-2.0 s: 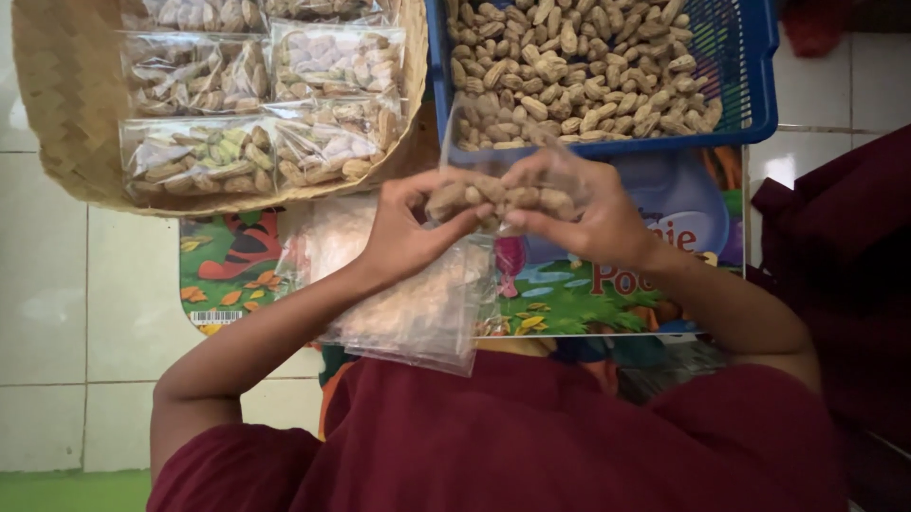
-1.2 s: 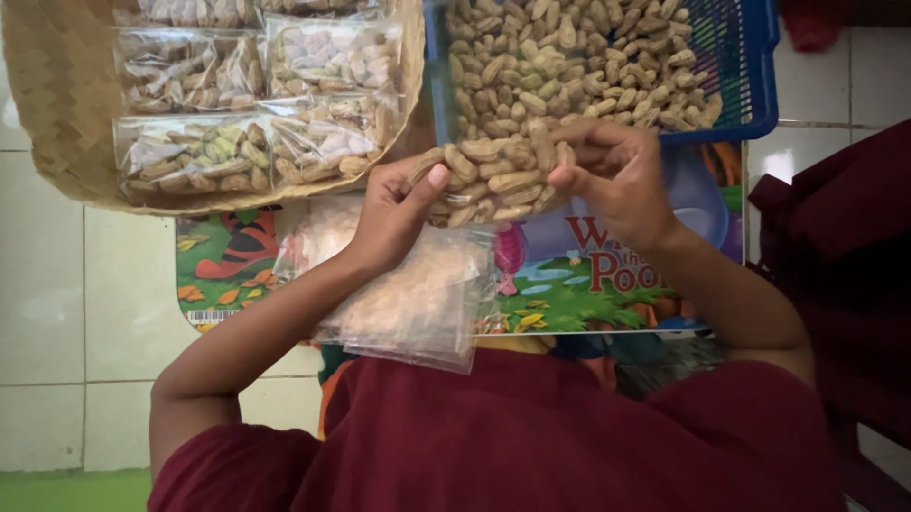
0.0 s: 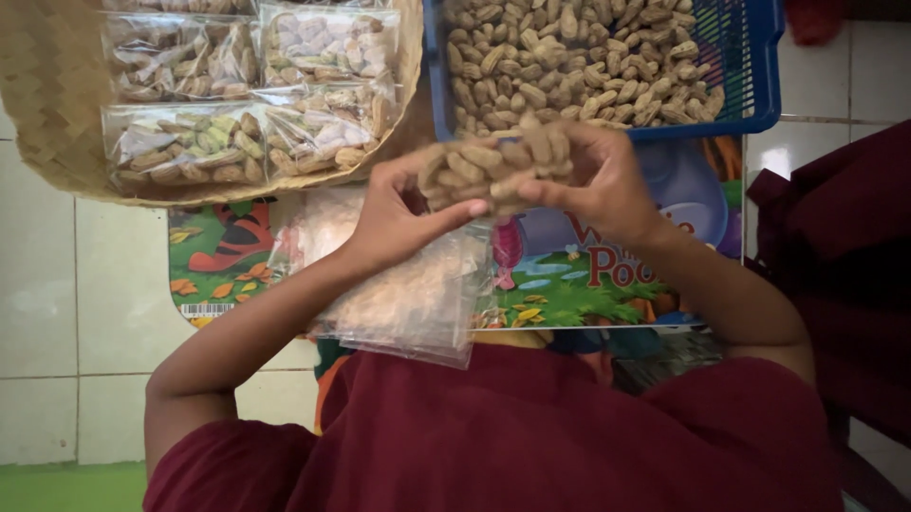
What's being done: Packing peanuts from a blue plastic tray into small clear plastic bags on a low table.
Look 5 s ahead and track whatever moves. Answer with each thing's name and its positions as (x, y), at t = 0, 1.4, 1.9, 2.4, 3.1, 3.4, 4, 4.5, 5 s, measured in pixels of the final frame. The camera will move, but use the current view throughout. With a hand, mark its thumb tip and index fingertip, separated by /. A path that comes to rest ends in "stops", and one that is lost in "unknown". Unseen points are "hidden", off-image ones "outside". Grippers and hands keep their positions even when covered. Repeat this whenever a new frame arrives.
left hand: (494, 207)/(487, 155) (469, 179)/(474, 161) (457, 174)/(465, 153) (498, 217)/(490, 129) (483, 196)/(488, 128) (489, 208)/(495, 142) (472, 192)/(491, 150) (448, 191)/(489, 138) (471, 216)/(492, 133)
right hand: (512, 193)/(525, 154) (526, 170)/(526, 141) (524, 222)/(518, 135) (513, 195)/(520, 138) (510, 187)/(520, 141) (514, 190)/(526, 148) (515, 174)/(531, 152) (508, 174)/(526, 151) (523, 180)/(520, 132)

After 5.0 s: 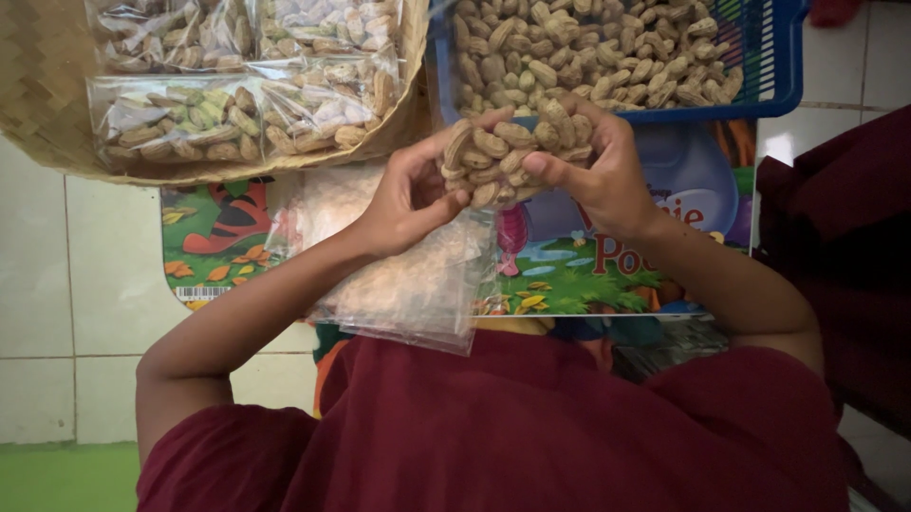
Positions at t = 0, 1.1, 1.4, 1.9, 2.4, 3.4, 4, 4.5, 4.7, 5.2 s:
clear bag packed with peanuts: (515, 151) (510, 152) (516, 150) (520, 150) (530, 151) (526, 153) (515, 162) (518, 147) (526, 141) (541, 121)
left hand: (475, 201)/(498, 116) (438, 137)/(477, 145) (438, 131)/(478, 106) (441, 131)/(469, 95) (438, 134)/(462, 127) (435, 147)/(444, 116) (443, 139)/(451, 101) (476, 180)/(454, 73) (476, 174)/(453, 62) (444, 144)/(433, 47)
right hand: (530, 165)/(527, 116) (583, 116)/(562, 110) (579, 114)/(563, 96) (586, 112)/(567, 88) (604, 101)/(593, 103) (611, 106)/(605, 107) (585, 168)/(616, 138) (586, 154)/(605, 117) (589, 140)/(593, 55) (576, 140)/(592, 120)

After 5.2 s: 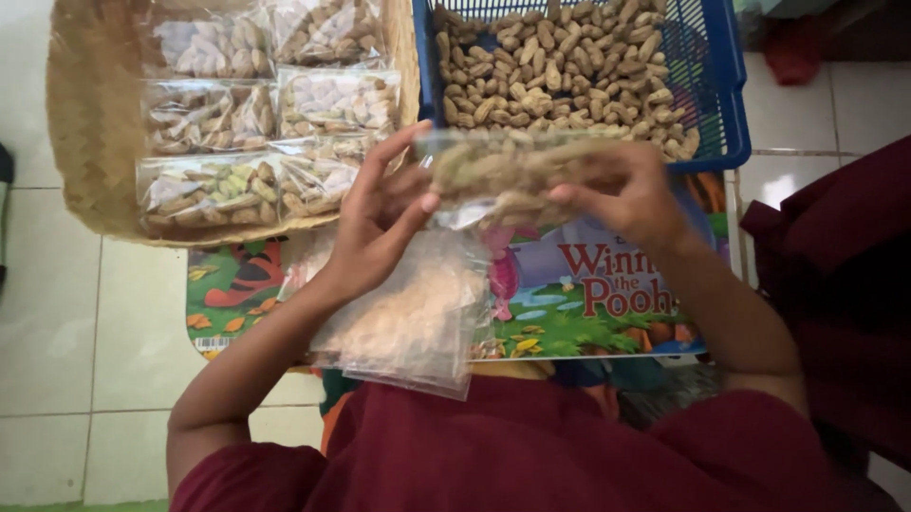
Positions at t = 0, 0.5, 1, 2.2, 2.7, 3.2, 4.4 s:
clear bag packed with peanuts: (518, 178) (520, 132) (527, 168) (276, 31) (239, 35) (197, 48) (197, 48)
open clear plastic bag: hidden hidden hidden hidden hidden (392, 286) (514, 212)
left hand: (433, 201)/(419, 124) (521, 247)/(499, 117) (517, 215)/(481, 189) (238, 12)/(240, 40) outside/(160, 17) (230, 96)/(228, 53) (440, 318)/(411, 269)
right hand: (554, 191)/(568, 173) (538, 259)/(541, 213) (530, 208)/(539, 167) (452, 321)/(413, 270) (457, 322)/(419, 277) (471, 305)/(425, 296) (583, 145)/(580, 142)

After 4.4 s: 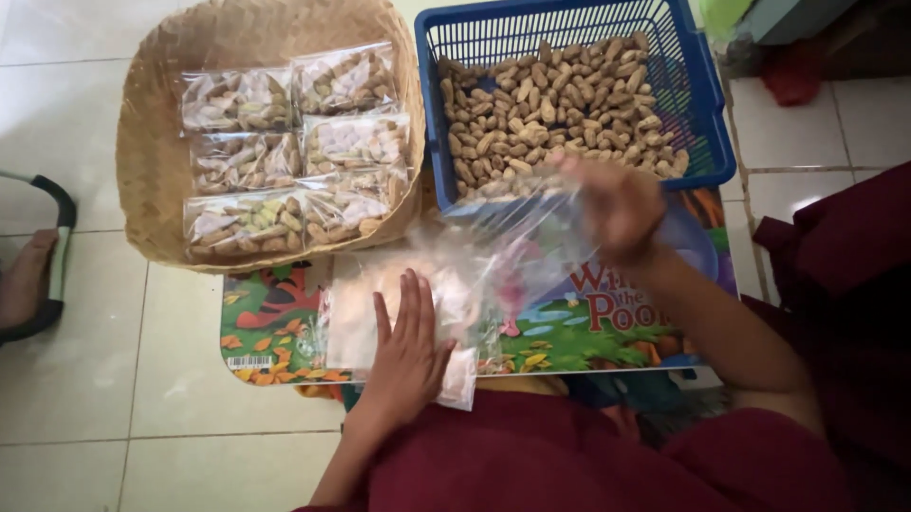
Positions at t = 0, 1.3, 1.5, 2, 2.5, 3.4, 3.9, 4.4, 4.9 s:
open clear plastic bag: (520, 235) (581, 166) (596, 162) (688, 97) (651, 79) (486, 309) (478, 306) (479, 306) (492, 306)
flat empty clear plastic bag: (448, 277) (491, 218) (491, 221) (497, 217) (456, 306) (426, 294) stops
left hand: (454, 340)/(426, 292) (517, 270)/(493, 205) (509, 268)/(494, 207) (504, 278)/(504, 209) (462, 331)/(410, 268) (458, 356)/(465, 336) (455, 344)/(460, 328) (456, 338)/(451, 319) (465, 347)/(470, 328)
right hand: (583, 171)/(580, 169) (657, 103)/(650, 95) (668, 98)/(663, 87) (715, 83)/(729, 64) (685, 84)/(684, 66) (531, 333)/(542, 316) (499, 292)/(501, 287) (507, 297)/(506, 257) (505, 286)/(521, 280)

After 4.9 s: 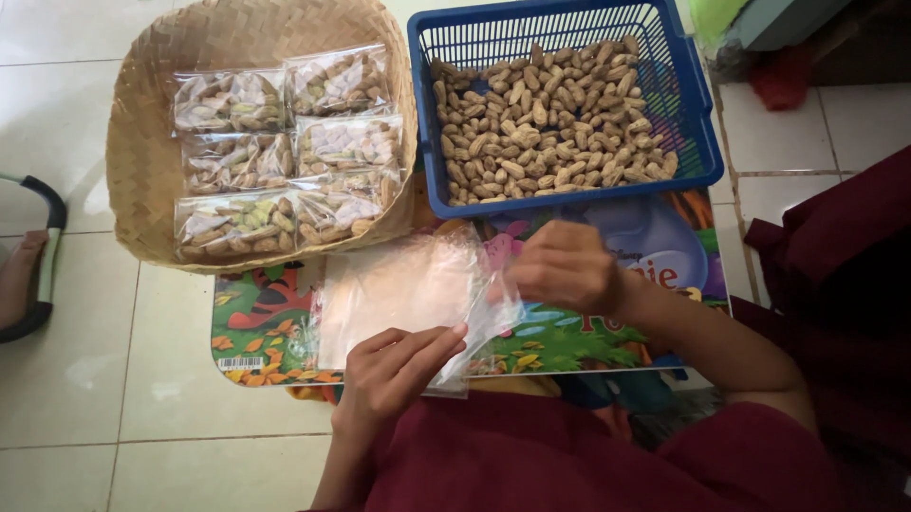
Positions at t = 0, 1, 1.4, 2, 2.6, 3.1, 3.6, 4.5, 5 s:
open clear plastic bag: (481, 306) (523, 293) (578, 298) (519, 285) (504, 255) (507, 256) (509, 260) (513, 262) (508, 257)
left hand: (455, 348)/(458, 328) (489, 374)/(471, 291) (508, 400)/(531, 288) (503, 336)/(531, 248) (500, 321)/(523, 229) (501, 315)/(525, 228) stops
right hand: (494, 286)/(510, 280) (529, 340)/(486, 320) (570, 354)/(525, 339) (548, 299)/(525, 284) (548, 165)/(522, 160) (585, 95)/(580, 83) (537, 147)/(528, 126) (567, 110)/(585, 112) (559, 168)/(539, 151)

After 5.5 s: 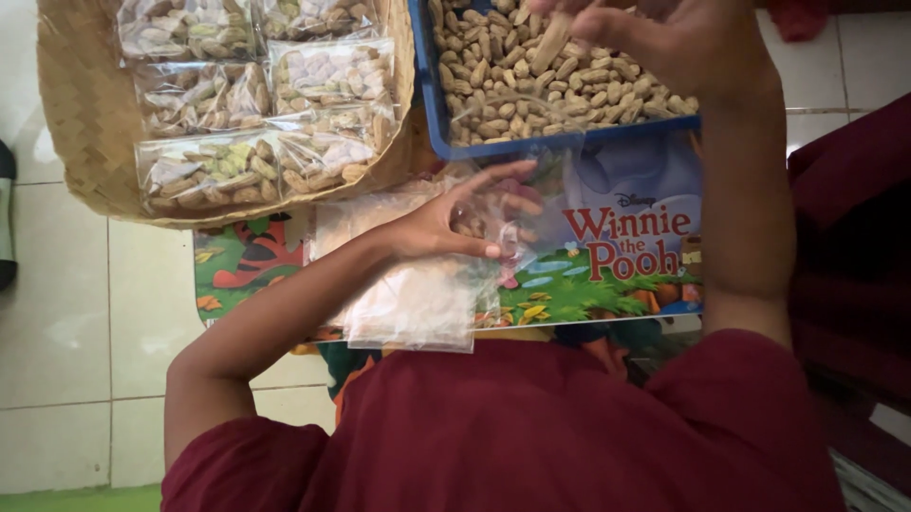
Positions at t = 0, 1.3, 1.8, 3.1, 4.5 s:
right hand: (578, 30)/(578, 41) (555, 65)/(545, 11) (546, 106)/(527, 99) (531, 122)/(524, 106) (535, 105)/(527, 81)

